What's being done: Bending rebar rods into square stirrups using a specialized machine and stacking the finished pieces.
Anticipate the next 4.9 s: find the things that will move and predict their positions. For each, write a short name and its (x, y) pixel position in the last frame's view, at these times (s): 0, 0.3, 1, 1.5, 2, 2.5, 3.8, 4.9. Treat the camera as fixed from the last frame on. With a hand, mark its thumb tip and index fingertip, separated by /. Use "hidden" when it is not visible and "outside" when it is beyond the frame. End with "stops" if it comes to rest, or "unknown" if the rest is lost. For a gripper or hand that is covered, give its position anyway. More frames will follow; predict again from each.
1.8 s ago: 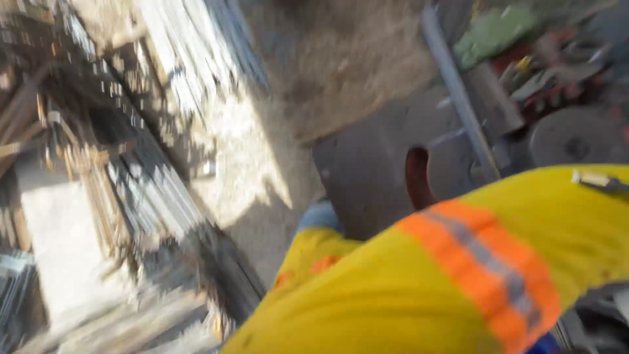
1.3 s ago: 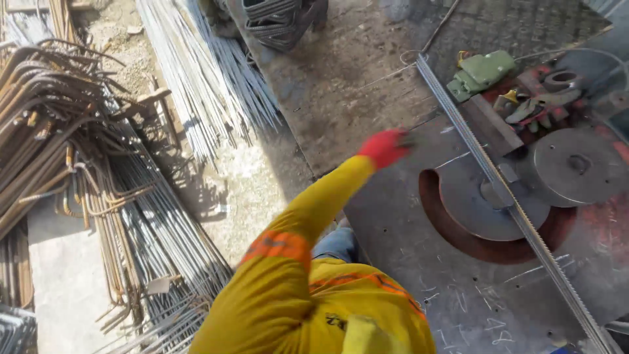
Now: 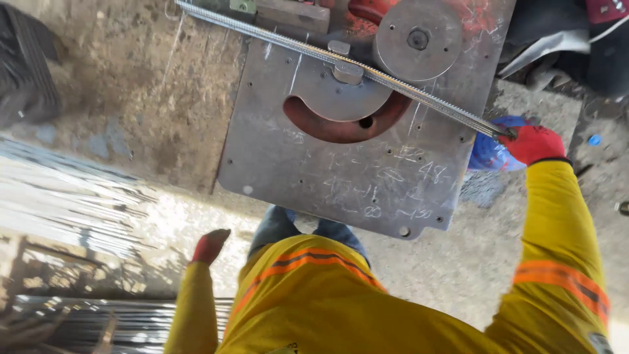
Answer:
bundle of ribbed steel rebar rods: (359, 68) (361, 65) (357, 67) (343, 63) (350, 67) (342, 62) (304, 45) (307, 55)
left hand: (230, 232)/(228, 229) (224, 194)/(230, 195) (203, 55)/(208, 50) (211, 40)/(211, 26) (223, 35)/(225, 29) (201, 14)/(203, 2) (252, 187)/(251, 192) (252, 192)/(250, 193)
right hand: (498, 131)/(508, 128) (468, 171)/(484, 178) (356, 220)/(362, 228) (294, 210)/(298, 215) (296, 212)/(317, 206) (307, 215)/(324, 209) (447, 105)/(467, 106) (440, 103)/(453, 94)

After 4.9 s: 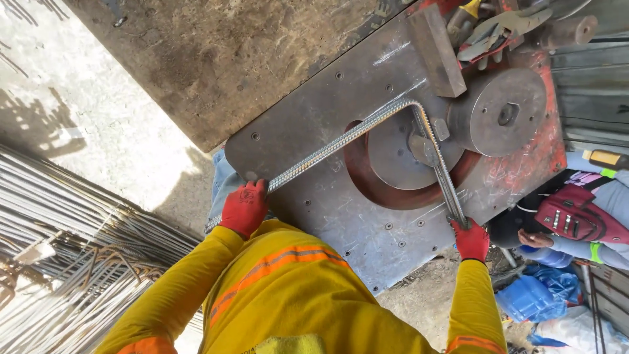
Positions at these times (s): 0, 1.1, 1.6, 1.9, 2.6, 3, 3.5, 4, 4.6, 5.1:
bundle of ribbed steel rebar rods: (413, 102) (428, 113) (434, 120) (438, 126) (439, 132) (432, 137) (422, 148) (375, 141) (364, 146) (357, 162)
left hand: (268, 196)/(264, 192) (278, 201)/(274, 195) (298, 197)/(282, 210) (300, 197)/(290, 210) (297, 197)/(285, 214) (291, 195)/(281, 214) (285, 200)/(276, 221) (279, 197)/(273, 211) (279, 201)/(274, 211) (362, 175)/(346, 175)
right hand: (450, 221)/(461, 221) (458, 223)/(465, 227) (458, 223)/(463, 230) (458, 223)/(464, 232) (456, 222)/(459, 234) (442, 229)/(441, 244) (392, 251)/(406, 254) (337, 248)/(339, 249) (322, 231)/(328, 234) (314, 241)/(335, 249)

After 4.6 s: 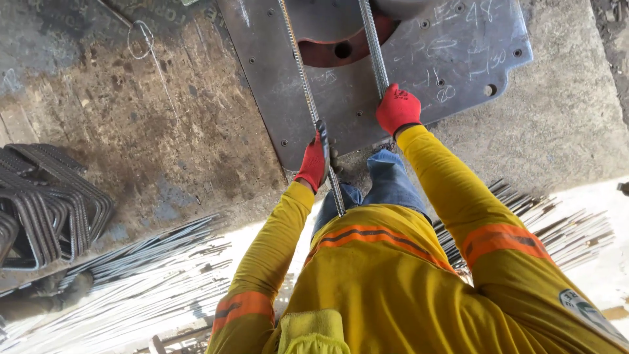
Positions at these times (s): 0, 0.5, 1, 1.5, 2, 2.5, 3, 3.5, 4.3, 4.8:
bundle of ribbed steel rebar rods: (293, 39) (297, 49) outside outside outside (258, 32) (267, 58) (254, 65) (251, 23) (247, 23)
left hand: (320, 132)/(336, 141) (308, 46)/(311, 63) (296, 26)/(303, 44) (311, 4)/(312, 16) (320, 26)/(319, 35) (316, 25)/(322, 34) (317, 40)/(318, 39) (288, 45)/(285, 62) (261, 43)/(259, 36) (251, 31)/(266, 41)
right hand: (385, 102)/(394, 97) (375, 110)/(397, 91) (314, 163)/(314, 162) (348, 168)/(341, 150) (414, 138)/(404, 123) (474, 39)/(466, 33) outside (442, 3)/outside outside/(427, 4) (386, 17)/(413, 12)

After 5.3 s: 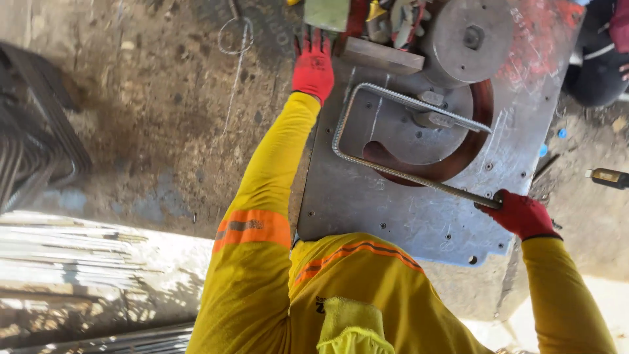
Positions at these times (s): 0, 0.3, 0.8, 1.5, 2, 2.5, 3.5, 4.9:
bundle of ribbed steel rebar rods: (337, 146) (335, 149) (353, 151) (358, 155) (356, 156) (356, 162) (354, 156) (356, 162)
left hand: (328, 61)/(324, 35) (320, 60)/(319, 40) (344, 130)/(335, 106) (351, 133)/(341, 104) (347, 134)/(335, 107) (349, 138)/(337, 113) (351, 132)/(343, 118) (354, 137)/(345, 123)
right hand: (477, 204)/(498, 206) (483, 203)/(503, 207) (499, 204)/(516, 213) (501, 206)/(518, 216) (493, 205)/(511, 209) (515, 209)/(522, 217) (524, 214)/(531, 225) (546, 214)/(550, 219)

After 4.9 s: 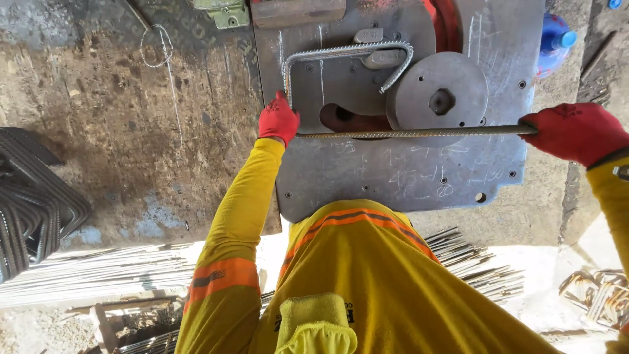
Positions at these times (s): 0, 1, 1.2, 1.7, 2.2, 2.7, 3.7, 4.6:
bundle of ribbed steel rebar rods: (299, 136) (290, 136) (290, 131) (282, 56) (286, 65) (289, 64) (288, 62) (289, 49)
left hand: (295, 109)/(282, 97) (309, 89)/(307, 78) (283, 52)/(299, 54) (260, 133)/(285, 143) (280, 125)/(297, 128) (299, 113)/(285, 112) (296, 109)/(285, 101) (284, 99)/(285, 94)
right hand: (527, 132)/(536, 136) (487, 178)/(502, 153) (493, 178)/(496, 155) (498, 84)/(528, 90) (486, 45)/(512, 31) (454, 67)/(467, 53) (393, 121)/(384, 126) (364, 111)/(362, 120)

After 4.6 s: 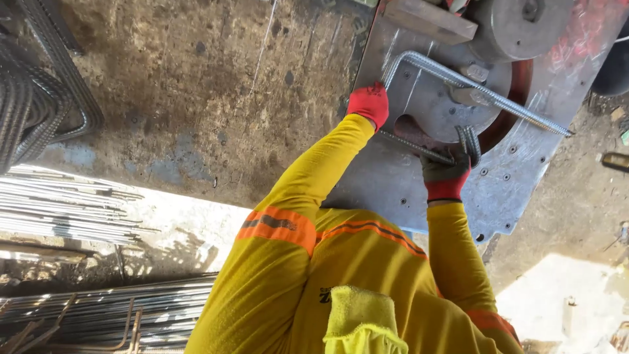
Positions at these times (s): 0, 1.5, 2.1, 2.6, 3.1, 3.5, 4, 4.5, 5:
bundle of ribbed steel rebar rods: (406, 57) (411, 63) (401, 61) (408, 70) (412, 69) (408, 70) (419, 77) (416, 75) (402, 73)
left hand: (377, 100)/(375, 95) (382, 107)/(370, 97) (381, 105)/(365, 96) (385, 111)/(369, 101) (388, 112)/(372, 103) (389, 111)/(372, 102) (400, 119)/(382, 113) (396, 117)/(378, 111) (385, 113)/(369, 105)
right hand: (445, 141)/(440, 148) (471, 161)/(452, 157) (444, 233)/(473, 231) (440, 233)/(468, 229) (439, 231)/(464, 227) (438, 230)/(465, 226) (447, 235)/(470, 231) (440, 232)/(464, 228) (443, 228)/(469, 227)

